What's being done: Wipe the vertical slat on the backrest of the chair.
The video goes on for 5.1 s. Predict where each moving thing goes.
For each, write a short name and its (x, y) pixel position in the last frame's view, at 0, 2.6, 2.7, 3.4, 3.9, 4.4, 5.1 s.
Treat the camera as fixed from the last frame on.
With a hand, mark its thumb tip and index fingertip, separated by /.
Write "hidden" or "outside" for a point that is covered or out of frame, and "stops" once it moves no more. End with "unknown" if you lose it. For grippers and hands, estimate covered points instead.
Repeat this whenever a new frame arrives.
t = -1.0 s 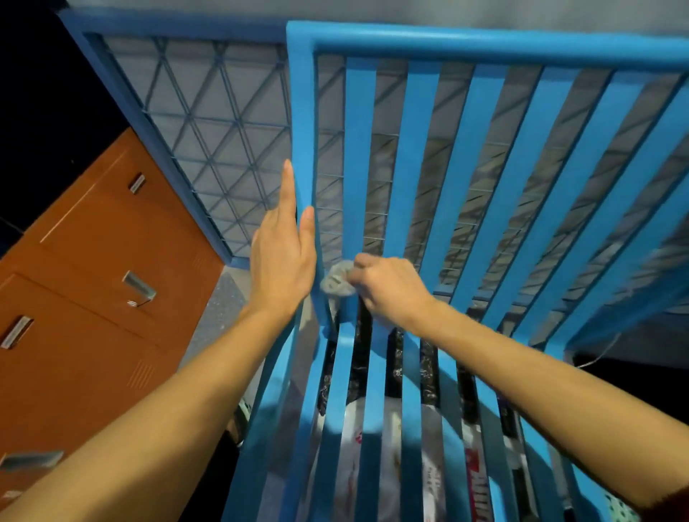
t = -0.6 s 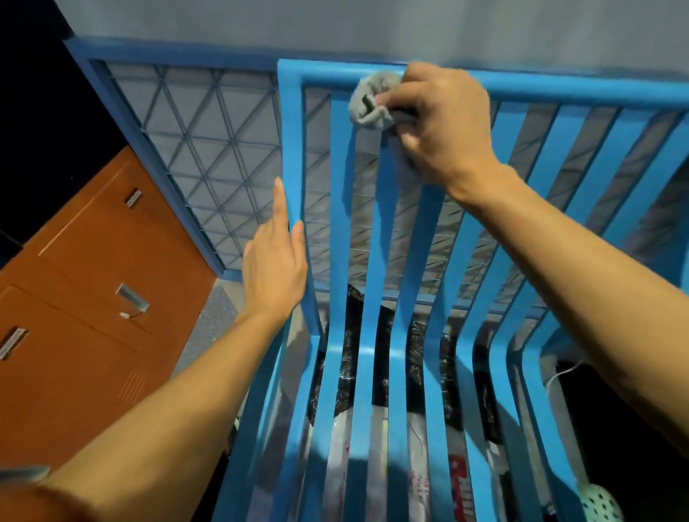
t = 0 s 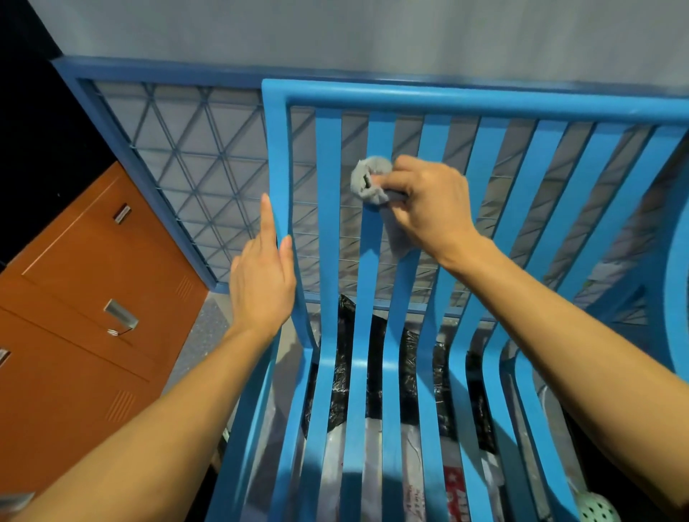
grey cleaning cloth: (374, 183) (260, 521) (288, 486) outside outside outside hidden
left hand: (284, 235)/(255, 196) (286, 236)/(259, 198) (283, 252)/(262, 214) outside outside outside unknown
right hand: (378, 192)/(371, 182) (257, 483)/(257, 470) (283, 464)/(279, 456) outside outside outside unknown

